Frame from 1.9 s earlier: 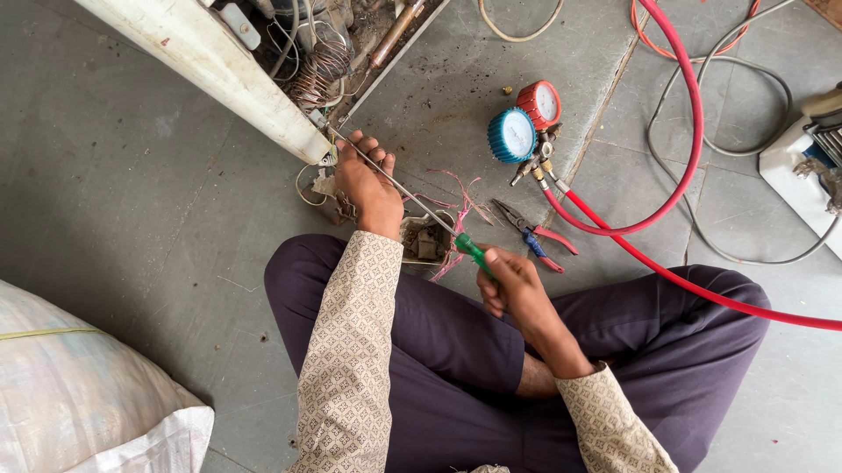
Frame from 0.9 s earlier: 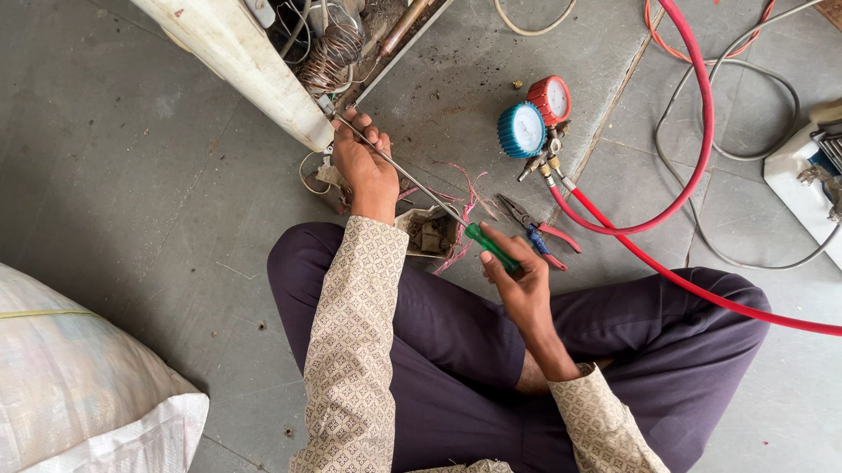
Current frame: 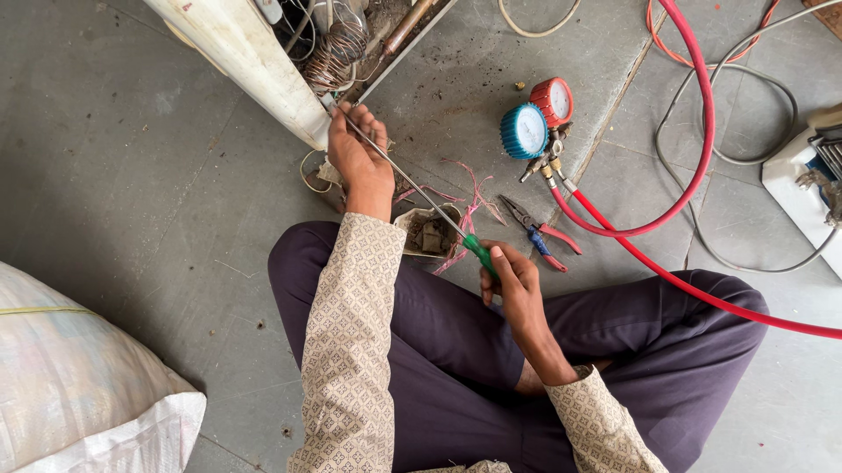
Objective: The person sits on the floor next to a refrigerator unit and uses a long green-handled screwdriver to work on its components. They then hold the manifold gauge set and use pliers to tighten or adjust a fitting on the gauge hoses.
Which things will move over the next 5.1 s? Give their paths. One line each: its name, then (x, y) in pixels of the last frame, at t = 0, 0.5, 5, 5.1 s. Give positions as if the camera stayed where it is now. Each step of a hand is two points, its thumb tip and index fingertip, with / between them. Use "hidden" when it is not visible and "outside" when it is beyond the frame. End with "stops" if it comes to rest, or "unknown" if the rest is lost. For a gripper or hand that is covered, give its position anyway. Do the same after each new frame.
left hand: (328, 103)/(341, 95) (320, 111)/(336, 109) (368, 101)/(374, 87) (363, 119)/(369, 104)
right hand: (498, 250)/(478, 248) (520, 242)/(498, 242) (486, 241)/(469, 227) (484, 246)/(467, 233)

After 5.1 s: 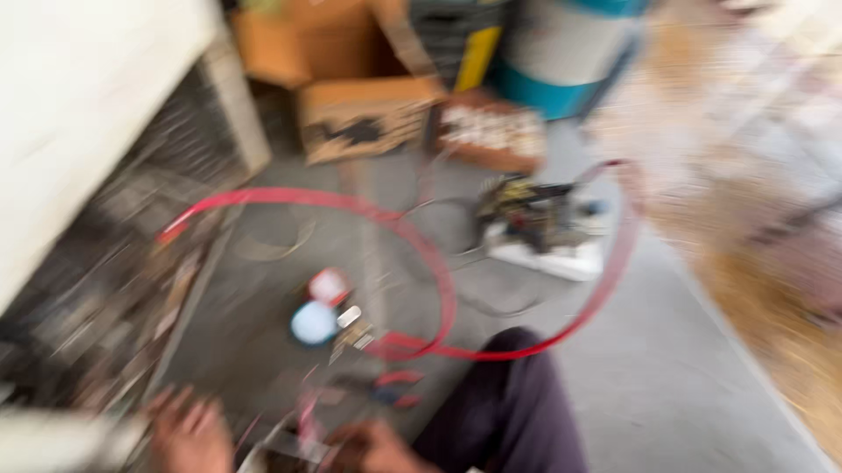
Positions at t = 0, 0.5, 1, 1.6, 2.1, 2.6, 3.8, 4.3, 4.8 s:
long green-handled screwdriver: hidden (274, 425) (268, 426) (269, 420) (275, 418) (278, 424) (275, 438) (276, 445) (283, 449)
left hand: (161, 396)/(163, 377) (129, 402)/(145, 381) (119, 403)/(129, 381) (123, 400)/(131, 380) (136, 403)/(129, 386) (136, 406)/(128, 390) (127, 424)/(119, 409) (134, 429)/(121, 421) (157, 436)/(163, 417)
right hand: (344, 431)/(326, 428) (340, 436)/(329, 441) (325, 435)/(318, 440) (326, 429)/(321, 431) (333, 414)/(324, 444) (344, 430)/(343, 443) (343, 435)/(338, 469) (338, 443)/outside (346, 442)/outside

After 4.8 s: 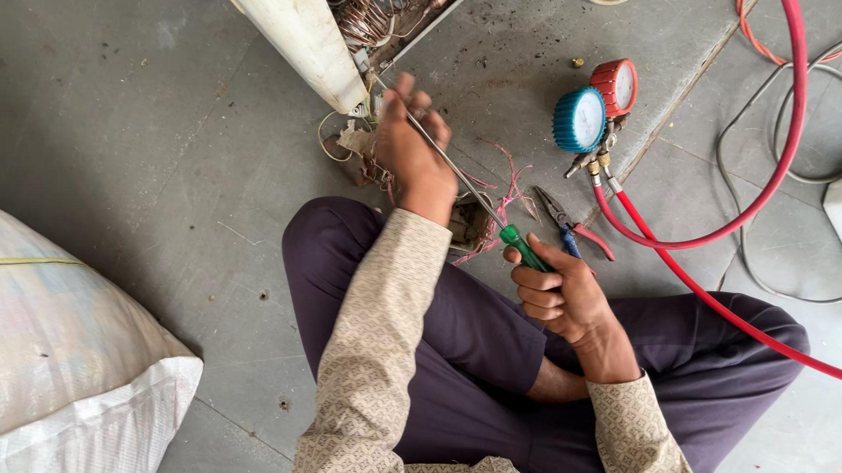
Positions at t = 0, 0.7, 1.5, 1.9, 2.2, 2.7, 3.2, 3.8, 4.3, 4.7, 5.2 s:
long green-handled screwdriver: (475, 192) (479, 191) (471, 201) (466, 201) (467, 202) (468, 201) (466, 191) (468, 197) (469, 199) (462, 203) (461, 202)
left hand: (389, 93)/(400, 79) (394, 92)/(401, 86) (391, 94)/(392, 96) (388, 94)/(382, 89) (388, 94)/(380, 88) (387, 96)/(377, 86) (373, 99)/(358, 84) (390, 92)/(375, 75) stops
right hand: (533, 235)/(505, 256) (532, 243)/(523, 240) (537, 244)/(498, 255) (526, 248)/(497, 263) (524, 249)/(501, 264) (533, 245)/(498, 266) (544, 248)/(508, 255) (526, 258)/(504, 263) (528, 258)/(501, 268) (521, 261)/(495, 276) (509, 268)/(498, 266)

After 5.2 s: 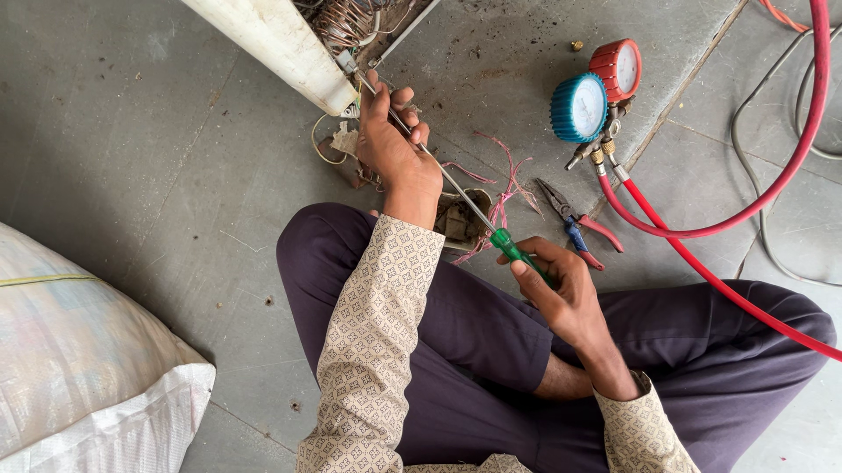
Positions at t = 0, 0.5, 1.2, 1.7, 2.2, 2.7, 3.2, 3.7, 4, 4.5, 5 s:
left hand: (378, 89)/(370, 69) (363, 91)/(367, 69) (370, 87)/(359, 69) (372, 87)/(353, 75) (377, 87)/(349, 74) (376, 87)/(346, 72) (377, 85)/(344, 70) (375, 84)/(353, 71) (364, 93)/(371, 77) (365, 97)/(379, 85) (372, 94)/(382, 84)
right hand: (514, 261)/(503, 259) (525, 257)/(501, 261) (521, 236)/(490, 261) (517, 251)/(494, 268) (513, 249)/(497, 256) (507, 256)/(509, 241) (508, 252)/(510, 238) (511, 249)/(510, 240) (516, 246)/(492, 260) (536, 233)/(494, 261) (535, 239)/(502, 254)

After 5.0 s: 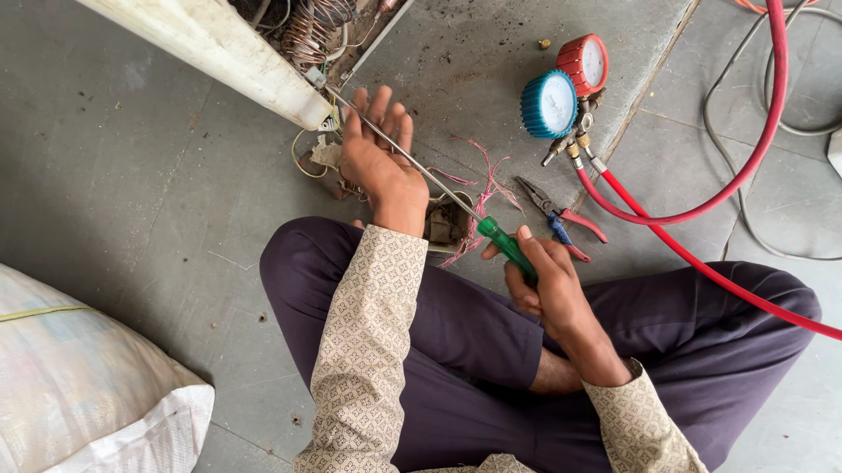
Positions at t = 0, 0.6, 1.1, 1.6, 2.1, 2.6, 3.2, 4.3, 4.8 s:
left hand: (349, 106)/(359, 95) (353, 109)/(362, 95) (354, 106)/(369, 92) (357, 102)/(365, 93) (358, 101)/(362, 98) (361, 100)/(362, 97) (353, 100)/(366, 89) (355, 111)/(381, 101) (351, 109)/(381, 100)
right hand: (519, 236)/(489, 253) (522, 228)/(496, 242) (525, 227)/(498, 239) (509, 239)/(501, 234) (510, 239)/(503, 233) (503, 245)/(502, 231) (504, 239)/(493, 233) (510, 239)/(495, 237) (511, 236)/(490, 238)

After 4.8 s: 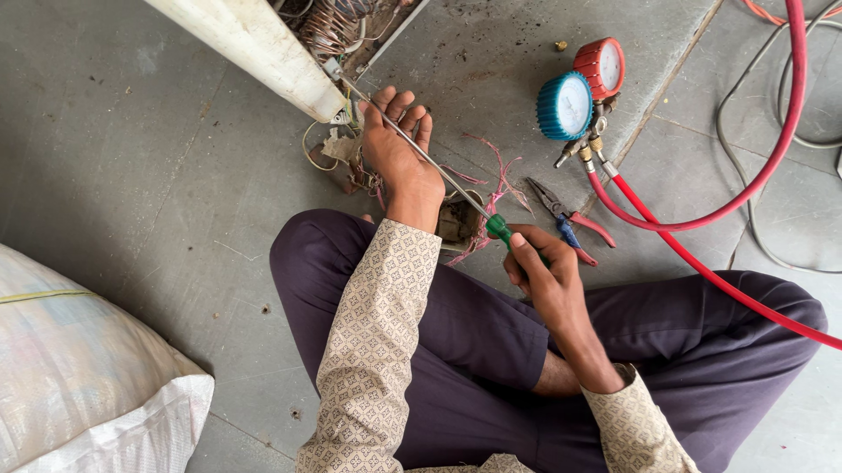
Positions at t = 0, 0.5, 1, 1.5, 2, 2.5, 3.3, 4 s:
left hand: (362, 103)/(392, 95) (365, 102)/(381, 96) (362, 99)/(374, 85) (357, 98)/(364, 82) (359, 96)/(359, 82) (359, 95)/(354, 82) stops
right hand: (517, 236)/(496, 237) (511, 239)/(498, 242) (514, 232)/(492, 258) (519, 230)/(488, 260) (521, 239)/(509, 262) (518, 245)/(510, 245) (513, 244)/(506, 241) (514, 227)/(489, 251)

